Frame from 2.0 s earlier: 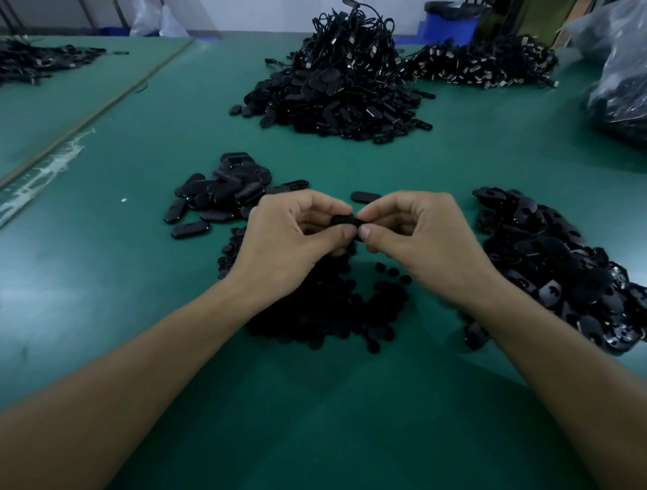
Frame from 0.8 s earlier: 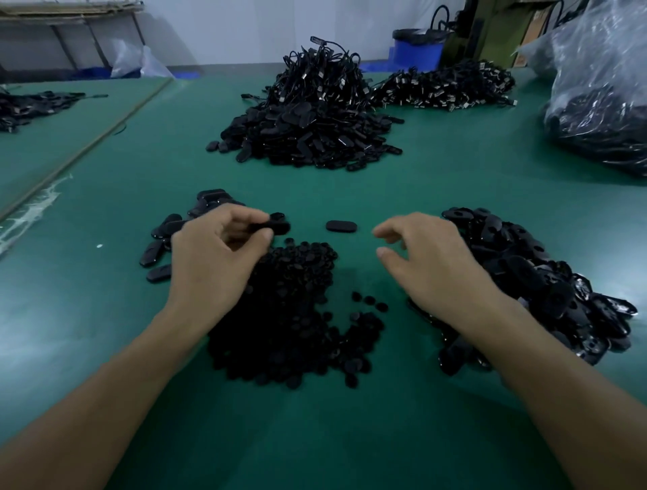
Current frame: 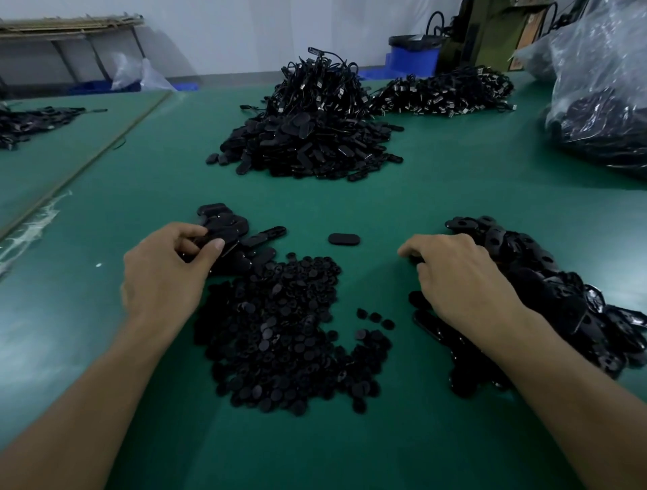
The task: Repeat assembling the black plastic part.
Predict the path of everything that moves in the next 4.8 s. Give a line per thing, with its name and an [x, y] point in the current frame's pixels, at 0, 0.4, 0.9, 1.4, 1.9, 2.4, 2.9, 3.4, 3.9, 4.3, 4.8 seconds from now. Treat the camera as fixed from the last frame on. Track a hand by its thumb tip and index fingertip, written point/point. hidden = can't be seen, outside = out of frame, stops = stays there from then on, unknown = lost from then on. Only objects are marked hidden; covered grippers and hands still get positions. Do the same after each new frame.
black oval plastic shell: [417, 260] [358, 264] [333, 281] [324, 275] [293, 247] [289, 246] [295, 254] [296, 253] [302, 256] [312, 266] [320, 267]
small round black button: hidden hidden hidden hidden hidden hidden hidden hidden [332, 277] [324, 264] [328, 264]
left hand: [221, 236]/[209, 229] [298, 259]/[298, 253] [317, 280]/[325, 266] [311, 276]/[319, 269] [289, 248]/[289, 244] [282, 251]/[287, 239] [290, 255]/[293, 243] [292, 257]/[296, 240] [297, 259]/[299, 245] [305, 266]/[310, 253] [316, 271]/[323, 257]
right hand: [430, 260]/[398, 241] [364, 276]/[358, 255] [345, 281]/[338, 266] [339, 276]/[339, 267] [319, 310]/[325, 303] [318, 309]/[320, 312] [324, 309]/[318, 309] [326, 294]/[327, 307] [329, 282]/[328, 270] [329, 269]/[315, 259] [330, 269]/[328, 265]

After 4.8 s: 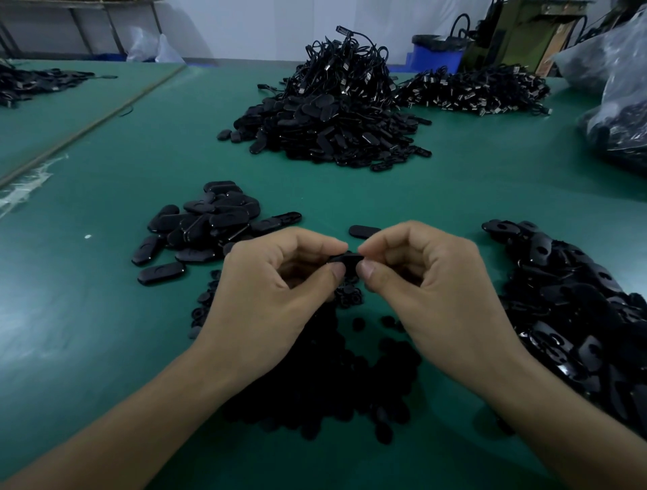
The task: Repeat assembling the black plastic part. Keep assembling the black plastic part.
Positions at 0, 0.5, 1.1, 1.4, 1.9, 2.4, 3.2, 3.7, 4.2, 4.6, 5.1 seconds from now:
black oval plastic shell: [346, 262] [344, 265] [327, 266] [341, 265] [345, 269] [340, 269] [233, 216] [229, 227] stops
black oval plastic shell: hidden hidden hidden hidden hidden hidden hidden [458, 287] [438, 275] [379, 264] [356, 260]
left hand: [340, 267]/[351, 250] [349, 279]/[359, 252] [332, 270]/[341, 252] [343, 269]/[353, 243] [349, 275]/[353, 255] [347, 277]/[351, 252] [241, 223]/[227, 201] [247, 229]/[237, 212] [259, 235]/[258, 226] [342, 268]/[338, 245] [342, 261]/[345, 250]
right hand: [356, 266]/[356, 260] [352, 269]/[379, 270] [350, 286]/[344, 288] [348, 279]/[336, 249] [353, 279]/[345, 274] [353, 275]/[344, 273] [432, 298]/[434, 287] [427, 278]/[433, 269] [448, 268]/[431, 258] [379, 268]/[375, 243] [366, 264]/[375, 262]

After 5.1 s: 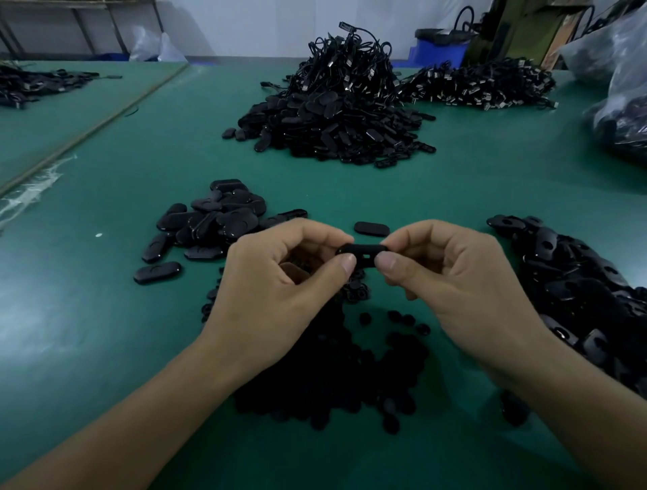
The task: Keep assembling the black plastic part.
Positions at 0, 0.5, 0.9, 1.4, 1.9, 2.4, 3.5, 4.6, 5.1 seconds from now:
black oval plastic shell: [363, 255] [336, 248] [338, 249] [348, 259] [359, 262] [358, 266] [341, 263] [351, 268] [352, 270]
small round black button: hidden hidden [368, 285] [375, 261] [370, 258] hidden hidden hidden hidden
left hand: [350, 256]/[352, 245] [327, 243]/[332, 229] [326, 247]/[332, 234] [340, 260]/[350, 242] [354, 266]/[365, 247] [357, 267]/[376, 249] [332, 271]/[341, 262] [359, 276]/[360, 257] [359, 278]/[362, 259]
right hand: [373, 259]/[382, 257] [355, 319]/[363, 312] [366, 284]/[373, 291] [363, 270]/[379, 261] [367, 262]/[374, 260] [366, 266]/[396, 267] [349, 287]/[349, 287] [359, 274]/[362, 274] [363, 274]/[364, 275]

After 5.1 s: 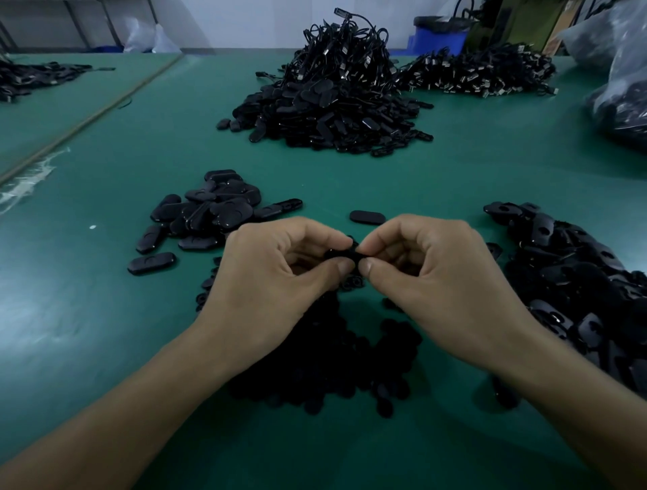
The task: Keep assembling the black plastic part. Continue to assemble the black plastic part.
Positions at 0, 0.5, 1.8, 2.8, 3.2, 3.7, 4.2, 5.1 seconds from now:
black oval plastic shell: [345, 256] [262, 206] [228, 208] stops
black oval plastic shell: hidden hidden [352, 257] [323, 216] [310, 212] [330, 228] [325, 236] [349, 246]
small round black button: hidden hidden hidden hidden hidden [359, 258] [365, 253] [358, 242]
left hand: [353, 266]/[355, 246] [260, 211]/[259, 184] [337, 250]/[346, 241] [328, 222]/[333, 204] [321, 231]/[319, 186] [334, 243]/[332, 207] [322, 237]/[330, 215] [347, 252]/[353, 230]
right hand: [357, 261]/[357, 262] [424, 245]/[437, 233] [360, 261]/[358, 241] [362, 267]/[353, 258] [355, 274]/[356, 277] [359, 261]/[363, 263] [370, 254]/[361, 255] [357, 243]/[358, 244]

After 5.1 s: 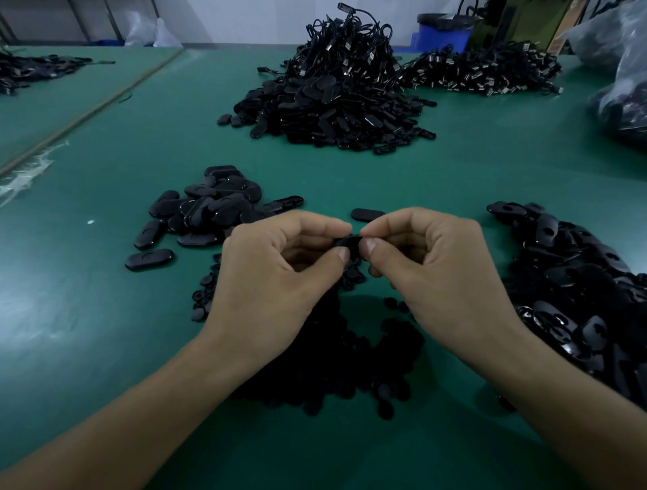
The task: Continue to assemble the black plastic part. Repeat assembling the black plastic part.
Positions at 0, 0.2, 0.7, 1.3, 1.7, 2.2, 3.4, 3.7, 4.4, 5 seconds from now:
black oval plastic shell: [350, 243] [349, 241] [349, 249] [337, 259] [341, 253] [347, 261] [242, 203] [234, 200] stops
black oval plastic shell: hidden hidden hidden hidden hidden hidden hidden [468, 275] [391, 239] [358, 231]
left hand: [348, 250]/[354, 228] [347, 249]/[354, 226] [349, 258]/[364, 236] [349, 264]/[359, 220] [352, 267]/[340, 228] [352, 272]/[349, 243] [249, 204]/[236, 191] [237, 211]/[232, 190] [321, 227]/[319, 210] [346, 246]/[349, 234]
right hand: [358, 241]/[359, 242] [355, 244]/[358, 246] [356, 249]/[368, 246] [354, 256]/[360, 252] [353, 262]/[354, 259] [357, 271]/[360, 270] [437, 256]/[469, 253] [435, 277]/[445, 264] [383, 238]/[389, 233] [377, 236]/[372, 233]

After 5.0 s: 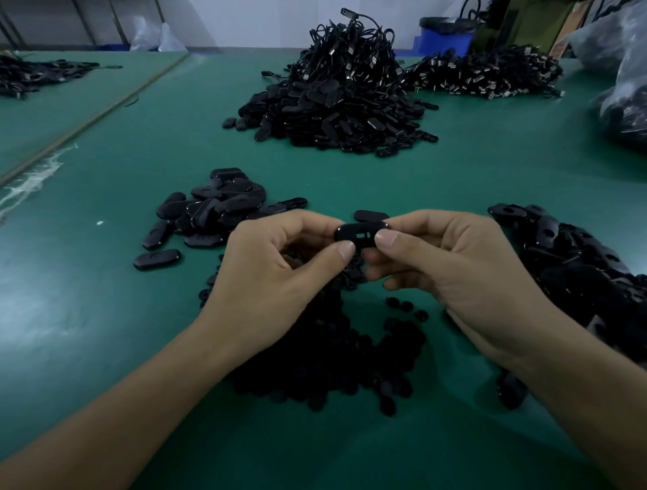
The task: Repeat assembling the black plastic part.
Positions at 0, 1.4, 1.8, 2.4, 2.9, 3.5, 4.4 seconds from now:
black oval plastic shell: [361, 233] [314, 234] [324, 221] [339, 227] [347, 236] [349, 244] [333, 247]
small round black button: hidden hidden [361, 248] [360, 233] [359, 233] hidden hidden
left hand: [348, 247]/[352, 236] [317, 219]/[311, 221] [310, 221]/[315, 214] [319, 227]/[325, 224] [342, 243]/[352, 222] [353, 250]/[368, 227] [337, 252]/[345, 237]
right hand: [379, 238]/[374, 235] [355, 271]/[343, 261] [364, 250]/[364, 254] [359, 239]/[355, 225] [358, 240]/[358, 233] [366, 250]/[362, 249] [351, 259]/[346, 248]

